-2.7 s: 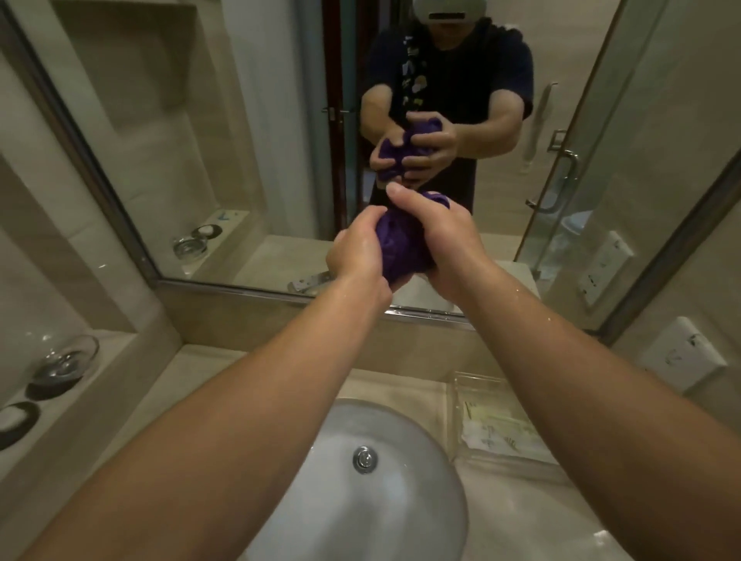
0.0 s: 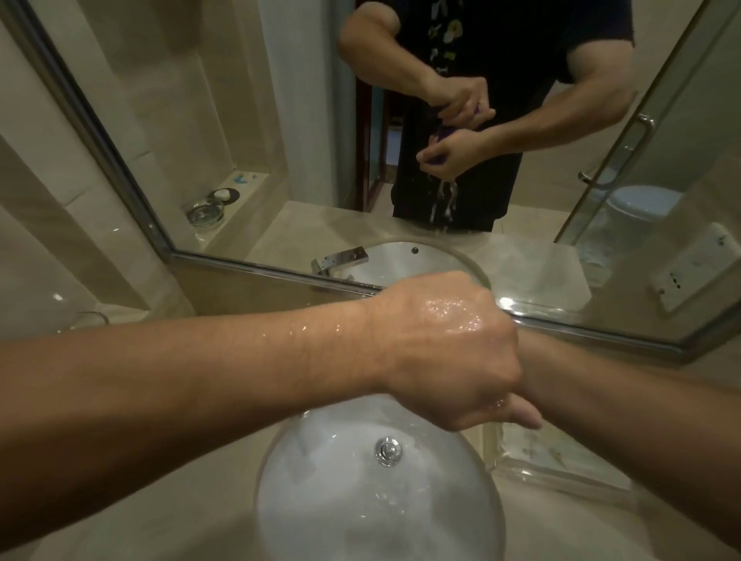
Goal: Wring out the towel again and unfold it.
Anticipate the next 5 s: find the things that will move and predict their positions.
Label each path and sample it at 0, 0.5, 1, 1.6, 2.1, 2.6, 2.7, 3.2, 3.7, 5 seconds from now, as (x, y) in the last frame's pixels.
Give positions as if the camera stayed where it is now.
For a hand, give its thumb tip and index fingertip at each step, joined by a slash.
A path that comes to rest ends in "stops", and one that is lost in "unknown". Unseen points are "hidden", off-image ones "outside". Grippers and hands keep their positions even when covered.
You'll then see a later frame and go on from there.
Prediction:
purple towel: hidden hidden (415, 317) (441, 346) (434, 345) (412, 334) (411, 323) (402, 468) outside hidden

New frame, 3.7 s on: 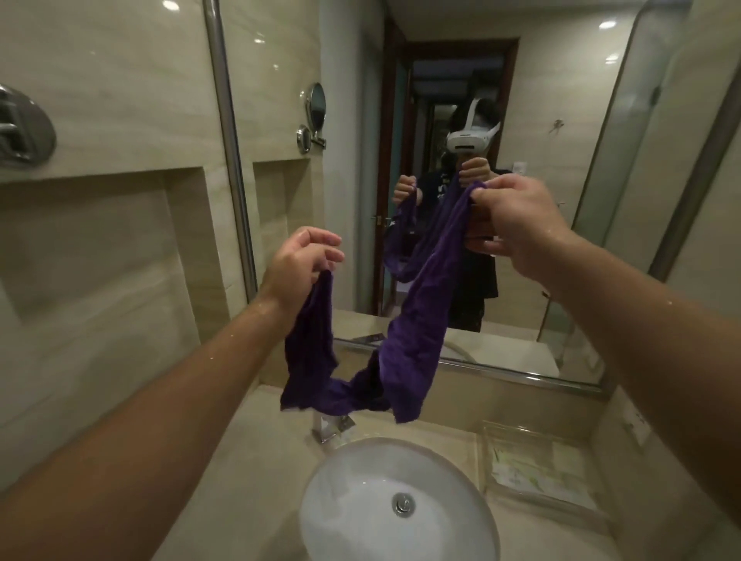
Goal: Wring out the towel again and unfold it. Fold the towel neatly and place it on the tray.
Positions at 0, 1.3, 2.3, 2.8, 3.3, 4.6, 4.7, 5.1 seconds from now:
purple towel: (399, 353) (361, 295) (195, 380) (188, 307) (279, 456) (219, 542) (219, 537) (214, 545)
left hand: (326, 259)/(341, 247) (269, 185)/(206, 184) outside outside (114, 502)/(119, 494) outside outside outside
right hand: (473, 190)/(467, 187) (459, 120)/(462, 122) (273, 158)/(274, 161) (287, 158)/(284, 163) (321, 329)/(326, 332) (220, 432)/(214, 437) (214, 437)/(208, 441) (206, 448)/(204, 451)

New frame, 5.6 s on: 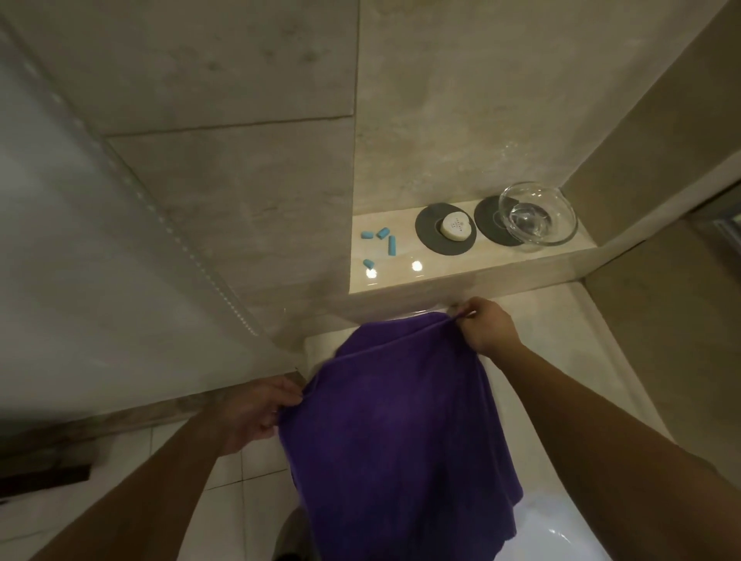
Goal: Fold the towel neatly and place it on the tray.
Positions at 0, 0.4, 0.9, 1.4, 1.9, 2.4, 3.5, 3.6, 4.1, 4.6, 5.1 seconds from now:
purple towel: (399, 437) (399, 443) (405, 457) (409, 452) (412, 446) (416, 439) (410, 518) (413, 543) (522, 556) (487, 470) (495, 526)
left hand: (301, 405)/(299, 398) (304, 389)/(299, 388) (322, 381)/(321, 378) (315, 344)/(319, 344) (341, 339)/(341, 342) (345, 345)/(350, 345) (266, 379)/(292, 379) (258, 380)/(287, 380) (132, 351)/(131, 384) (188, 240)/(218, 251) (185, 416)/(208, 440)
right hand: (461, 318)/(456, 317) (478, 323)/(470, 321) (489, 345)/(483, 350) (504, 356)/(497, 356) (484, 361)/(480, 365) (484, 368)/(476, 372) (584, 432)/(545, 412) (625, 451)/(576, 432) outside outside outside

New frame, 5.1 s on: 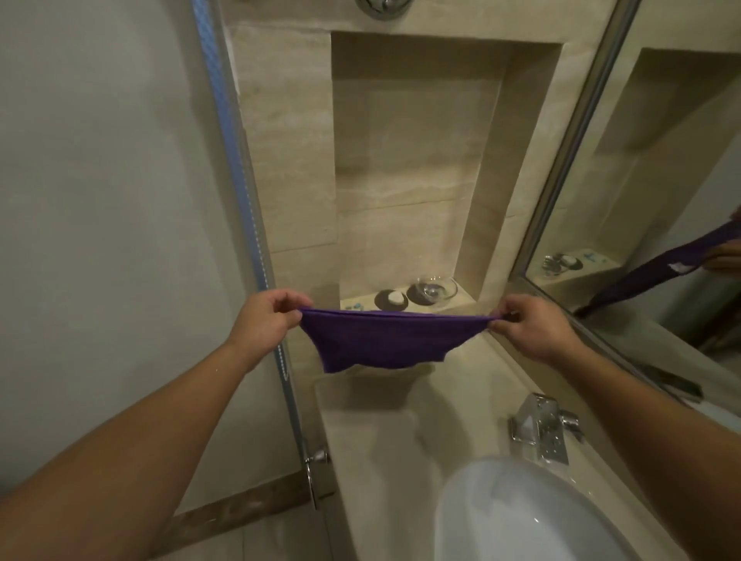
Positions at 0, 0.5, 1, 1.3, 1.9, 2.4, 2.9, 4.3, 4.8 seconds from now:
purple towel: (388, 339) (403, 483) (398, 476) (395, 462) (391, 455) (394, 457) (396, 452) (380, 471) (388, 500)
left hand: (296, 317)/(310, 305) (306, 495)/(320, 488) (301, 472)/(311, 463) (308, 439)/(311, 434) (311, 422)/(315, 416) (317, 417)/(327, 407) (335, 418)/(334, 417) (325, 522)/(324, 530) outside/(350, 554)
right hand: (488, 323)/(491, 323) (512, 516)/(510, 517) (503, 472)/(491, 474) (492, 440)/(479, 440) (466, 413)/(458, 407) (460, 415)/(450, 411) (452, 405)/(447, 400) (413, 541)/(417, 554) outside

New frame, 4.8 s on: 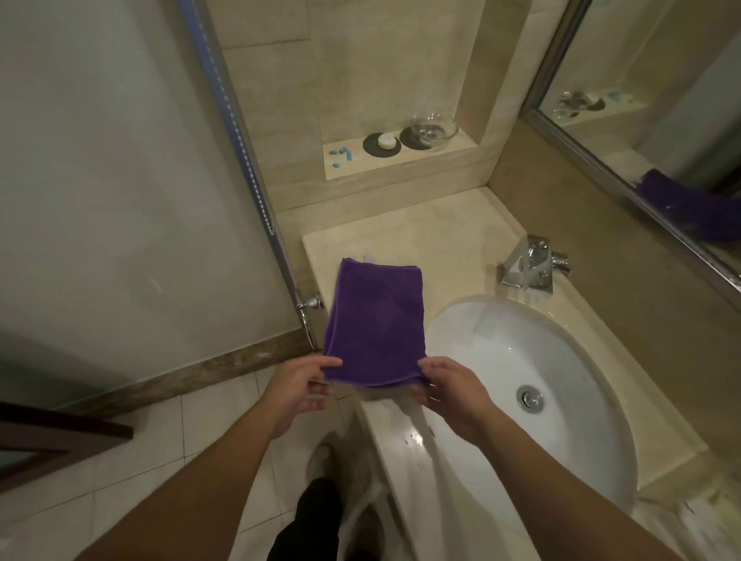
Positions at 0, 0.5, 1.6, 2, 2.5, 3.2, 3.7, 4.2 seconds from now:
purple towel: (376, 323) (377, 316) (378, 298) (377, 300) (377, 303) (376, 304) (376, 306) (376, 298)
left hand: (320, 381)/(342, 364) (327, 363)/(335, 344) (336, 279)/(336, 274) (340, 272)/(338, 269) (343, 269)/(342, 269) (354, 268)/(350, 262) (361, 275)/(358, 270) (361, 271)/(361, 269)
right hand: (423, 377)/(417, 368) (418, 359)/(416, 357) (425, 284)/(423, 276) (421, 278)/(417, 271) (419, 278)/(415, 277) (410, 274)/(407, 268) (407, 280)/(405, 275) (409, 275)/(404, 274)

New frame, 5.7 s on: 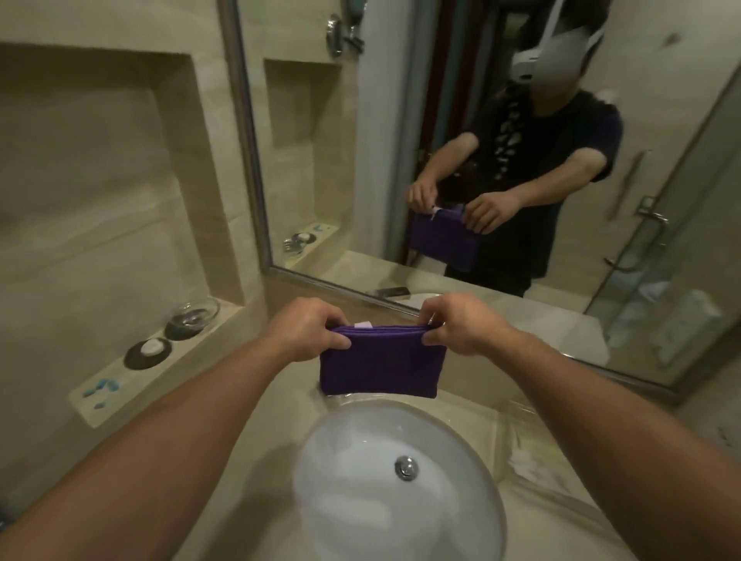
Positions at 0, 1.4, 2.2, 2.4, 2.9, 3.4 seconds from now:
purple towel: (381, 361) (607, 424) (574, 455) (576, 459) (571, 446) (566, 447)
left hand: (348, 343)/(349, 335) (576, 403)/(584, 394) (554, 454)/(544, 458) (567, 449)/(562, 423) (572, 453)/(562, 418) (569, 456)/(544, 413)
right hand: (422, 336)/(418, 330) (652, 422)/(651, 413) (615, 484)/(613, 489) (601, 466)/(604, 446) (588, 453)/(601, 436) (581, 456)/(597, 438)

